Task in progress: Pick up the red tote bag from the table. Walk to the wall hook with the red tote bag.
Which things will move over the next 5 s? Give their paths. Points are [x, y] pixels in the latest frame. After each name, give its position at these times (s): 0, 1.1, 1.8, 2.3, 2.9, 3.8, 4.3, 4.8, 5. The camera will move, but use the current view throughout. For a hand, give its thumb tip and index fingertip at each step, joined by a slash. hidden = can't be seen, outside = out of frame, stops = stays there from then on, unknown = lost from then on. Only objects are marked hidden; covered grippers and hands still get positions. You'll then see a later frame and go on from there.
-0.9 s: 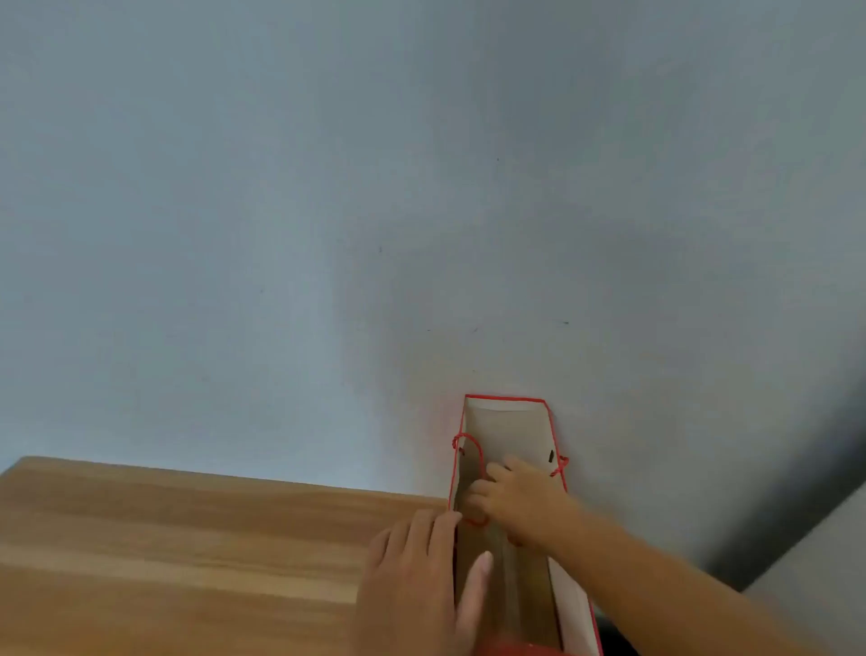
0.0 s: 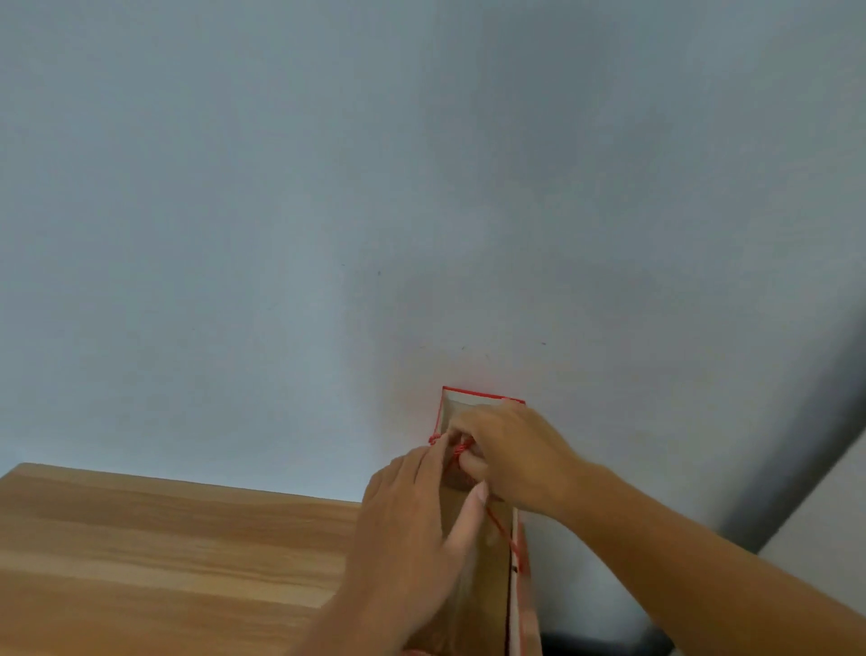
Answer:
red tote bag: [480, 555] hidden hidden hidden hidden outside outside outside outside
left hand: [487, 486]/[462, 422] outside unknown
right hand: [467, 447]/[458, 454] outside unknown

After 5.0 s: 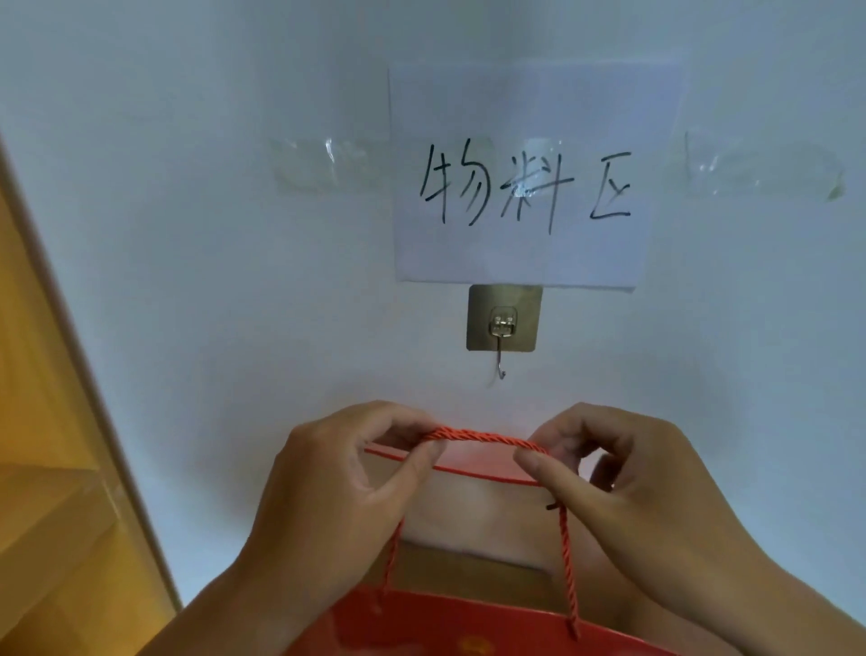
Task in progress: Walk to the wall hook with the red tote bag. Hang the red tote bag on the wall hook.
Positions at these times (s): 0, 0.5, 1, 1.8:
red tote bag: [480, 609] [495, 532] [503, 539] [515, 573]
left hand: [441, 450]/[440, 435] [455, 365]/[452, 363] [468, 389]/[464, 386] [494, 419]/[479, 391]
right hand: [521, 454]/[529, 459] [522, 361]/[529, 369] [526, 380]/[538, 394] [512, 411]/[528, 427]

